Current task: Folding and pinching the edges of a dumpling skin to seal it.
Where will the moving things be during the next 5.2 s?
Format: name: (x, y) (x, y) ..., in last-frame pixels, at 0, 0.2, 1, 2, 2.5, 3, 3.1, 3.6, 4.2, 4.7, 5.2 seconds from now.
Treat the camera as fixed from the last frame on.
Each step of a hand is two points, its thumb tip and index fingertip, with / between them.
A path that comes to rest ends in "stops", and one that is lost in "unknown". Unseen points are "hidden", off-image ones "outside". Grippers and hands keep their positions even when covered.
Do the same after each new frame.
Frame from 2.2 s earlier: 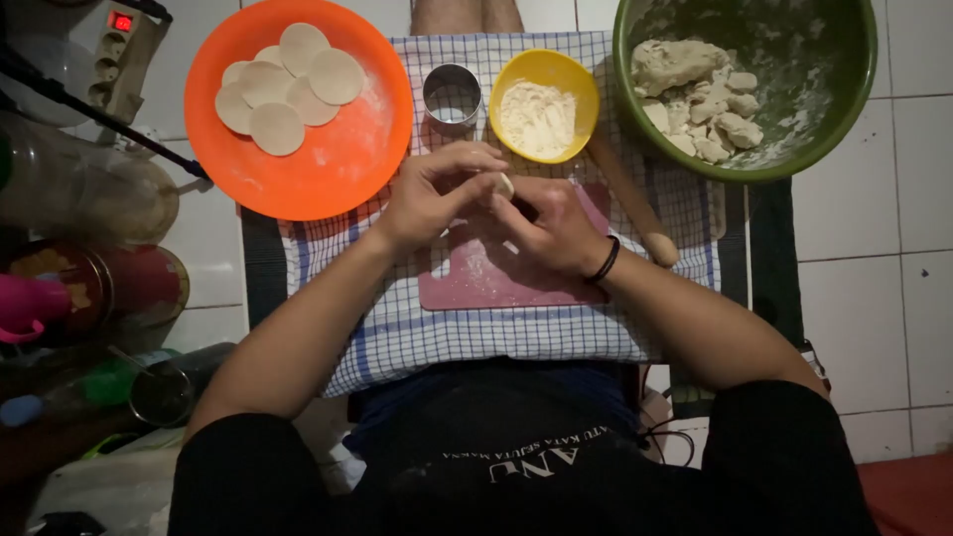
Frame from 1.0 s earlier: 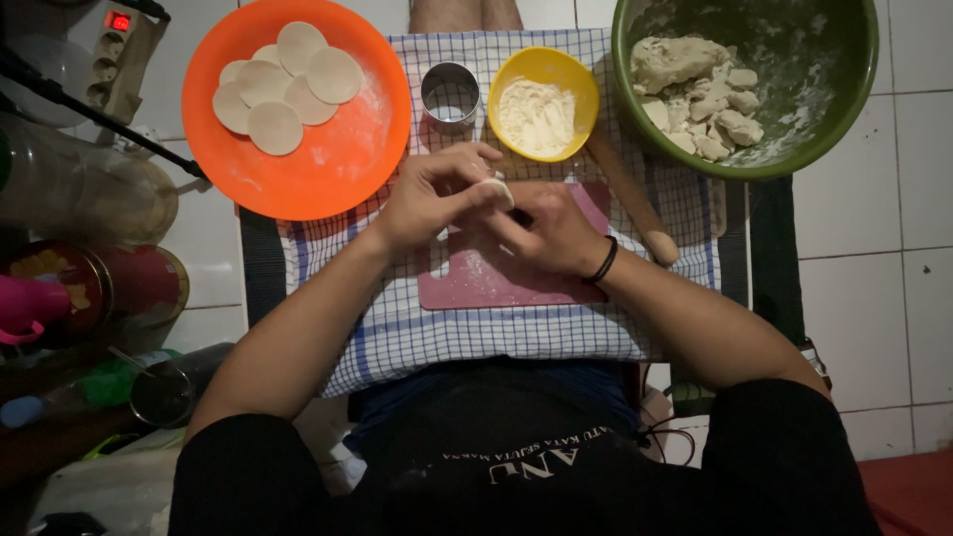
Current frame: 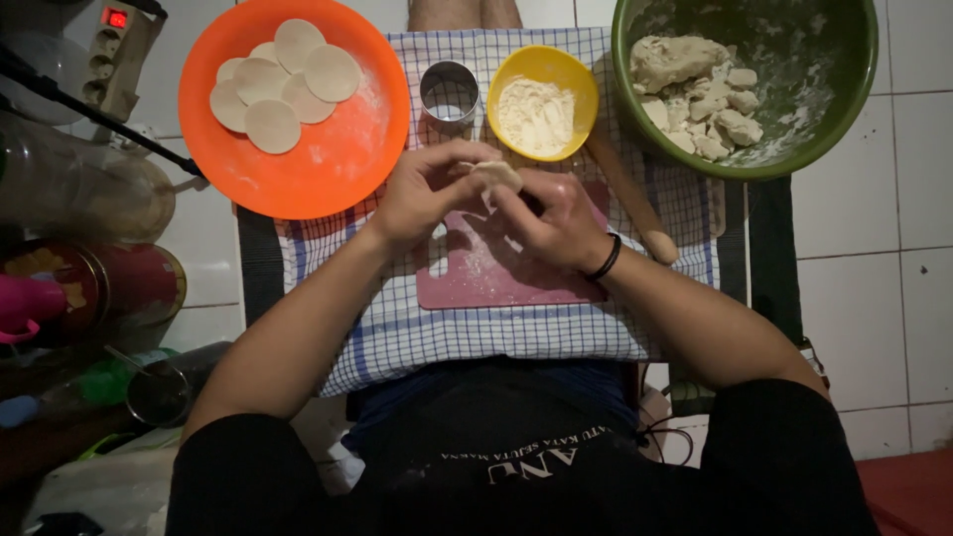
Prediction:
round dumpling skin: (496, 177) (495, 188) (496, 192) (489, 186) (485, 233) (477, 246) (476, 242) (495, 224) (513, 224) (508, 218) (504, 216)
left hand: (495, 173)/(499, 156) (496, 186)/(492, 187) (497, 194)/(494, 186) (497, 188)/(495, 175) (483, 174)/(464, 197) (491, 125)/(485, 122) (493, 113)/(489, 104) (478, 115)/(479, 103) (493, 120)/(488, 117) (505, 114)/(507, 113) (512, 110)/(512, 111)
right hand: (488, 192)/(508, 214) (488, 201)/(508, 220) (479, 206)/(498, 223) (484, 208)/(500, 225) (478, 247)/(504, 255) (483, 265)/(492, 262) (480, 261)/(491, 264) (491, 236)/(488, 230) (506, 237)/(507, 242) (499, 230)/(506, 230) (497, 227)/(513, 235)

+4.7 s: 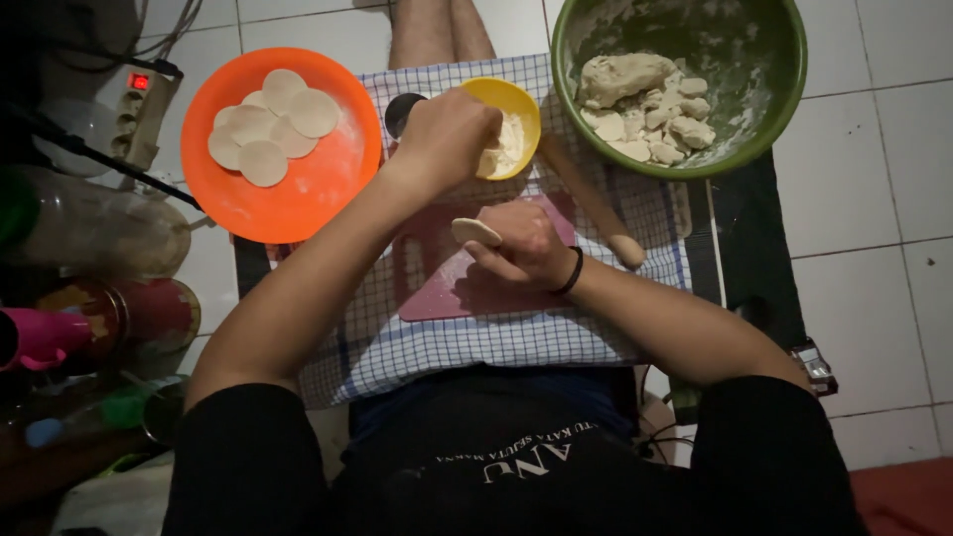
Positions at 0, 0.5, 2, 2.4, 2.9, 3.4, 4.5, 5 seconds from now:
round dumpling skin: (476, 232) (474, 231) (461, 219) (464, 208) (457, 200) (465, 209) (470, 217) (463, 202)
left hand: (480, 138)/(483, 137) (486, 134)/(486, 135) (461, 224)/(465, 214) (467, 209)/(468, 198) (455, 195)/(457, 190) (467, 211)/(461, 201) (473, 222)/(469, 211) (467, 207)/(466, 195)
right hand: (468, 244)/(476, 243) (468, 242)/(483, 248) (455, 231)/(477, 243) (457, 221)/(481, 244) (461, 215)/(467, 219) (459, 226)/(470, 225) (469, 230)/(483, 237) (460, 222)/(478, 228)

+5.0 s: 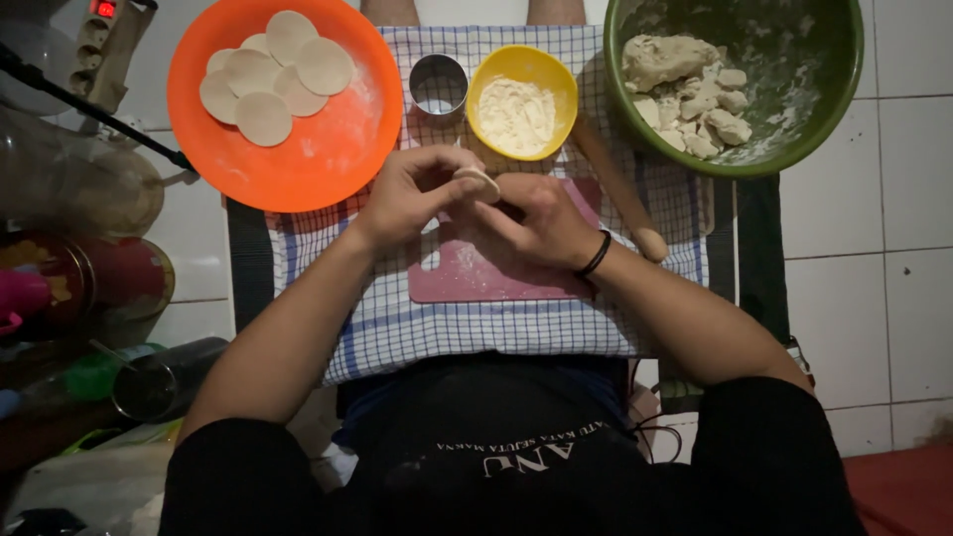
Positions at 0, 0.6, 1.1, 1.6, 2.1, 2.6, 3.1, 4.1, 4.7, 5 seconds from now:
left hand: (481, 190)/(481, 177) (480, 191)/(480, 183) (477, 189)/(471, 197) (478, 194)/(474, 201) (480, 192)/(486, 174) (480, 195)/(480, 192) (476, 187)/(476, 189) (479, 192)/(469, 190) (476, 182)/(473, 188) (470, 170)/(469, 183)
right hand: (475, 206)/(493, 214) (477, 208)/(493, 218) (483, 202)/(494, 217) (480, 204)/(495, 220) (488, 188)/(499, 211) (480, 205)/(507, 226) (478, 205)/(505, 224) (474, 212)/(496, 219) (480, 205)/(486, 206) (483, 195)/(487, 199)

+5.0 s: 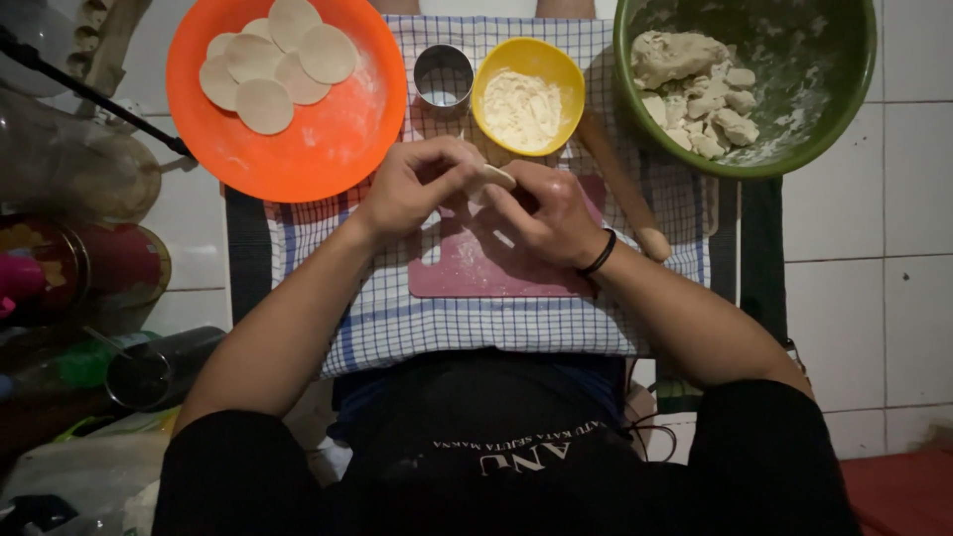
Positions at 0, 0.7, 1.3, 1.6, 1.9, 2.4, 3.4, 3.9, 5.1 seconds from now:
left hand: (477, 164)/(476, 177) (484, 181)/(479, 180) stops
right hand: (490, 190)/(493, 193) (494, 194)/(492, 196) (480, 200)/(499, 211) (480, 199)/(502, 213) (481, 204)/(501, 214) (479, 203)/(505, 217) (484, 195)/(503, 213) (481, 208)/(498, 215) (486, 199)/(505, 212)

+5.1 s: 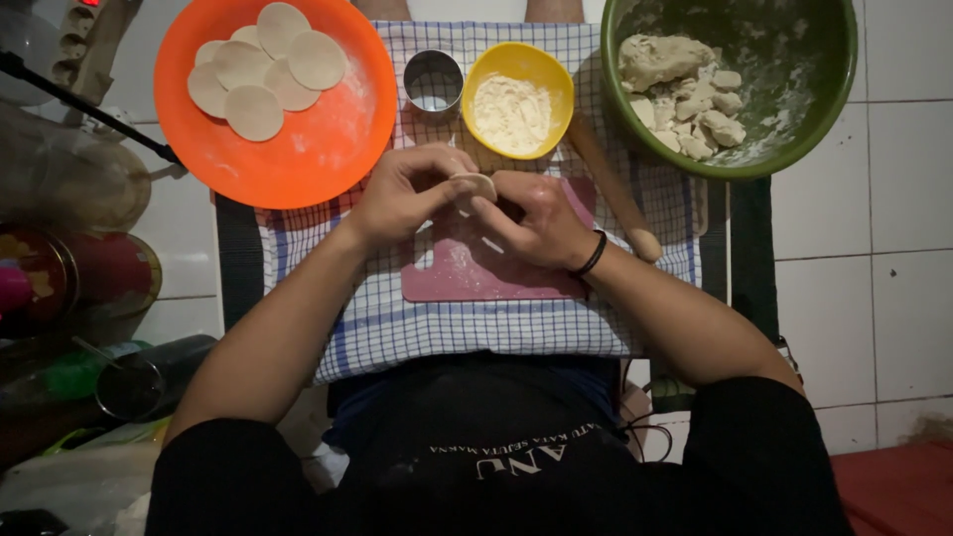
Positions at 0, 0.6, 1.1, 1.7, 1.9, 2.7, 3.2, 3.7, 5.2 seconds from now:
left hand: (477, 185)/(473, 186) (470, 180)/(466, 184) (466, 166)/(469, 168) (470, 182)/(463, 183) (472, 184)/(473, 168) (473, 188)/(470, 167) (467, 176)/(459, 177) (469, 176)/(460, 187) (471, 182)/(471, 183)

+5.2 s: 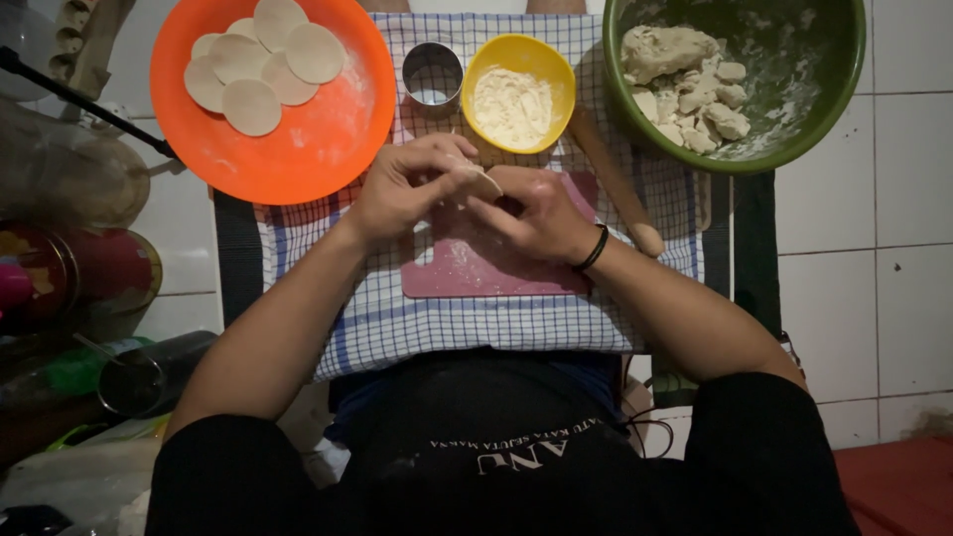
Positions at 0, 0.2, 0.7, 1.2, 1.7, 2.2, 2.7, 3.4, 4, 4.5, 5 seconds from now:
round dumpling skin: (478, 182) (486, 172) (481, 162) (472, 182) (477, 175) (479, 185) (479, 194) (475, 190) (472, 186) (477, 182) (473, 174)
left hand: (472, 177)/(472, 178) (468, 171)/(467, 174) (470, 177)/(468, 167) (469, 174)/(467, 176) (471, 174)/(468, 177) (478, 187)/(474, 179) (477, 196)/(474, 191) (469, 188)/(465, 184) (477, 184)/(473, 171) (477, 176)/(480, 166) (472, 173)/(476, 166)
right hand: (471, 200)/(483, 205) (479, 188)/(488, 196) (478, 180)/(494, 192) (467, 200)/(493, 212) (476, 190)/(489, 197) (470, 203)/(496, 219) (464, 206)/(493, 225) (462, 213)/(494, 226) (465, 205)/(492, 222) (470, 195)/(494, 216) (470, 191)/(490, 209)

